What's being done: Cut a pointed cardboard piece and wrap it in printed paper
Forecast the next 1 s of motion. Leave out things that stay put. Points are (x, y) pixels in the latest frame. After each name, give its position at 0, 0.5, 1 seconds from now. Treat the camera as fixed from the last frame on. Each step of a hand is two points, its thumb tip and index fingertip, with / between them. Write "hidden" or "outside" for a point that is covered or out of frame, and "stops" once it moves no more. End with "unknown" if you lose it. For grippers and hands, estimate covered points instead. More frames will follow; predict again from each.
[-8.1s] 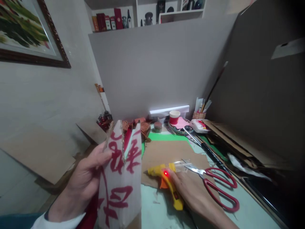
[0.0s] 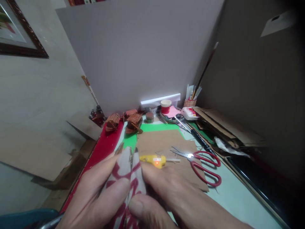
white cardboard piece with red characters: (127, 188) (124, 190) (124, 196)
right hand: (126, 203)/(135, 202) (130, 190)/(128, 198) (127, 187)/(133, 207)

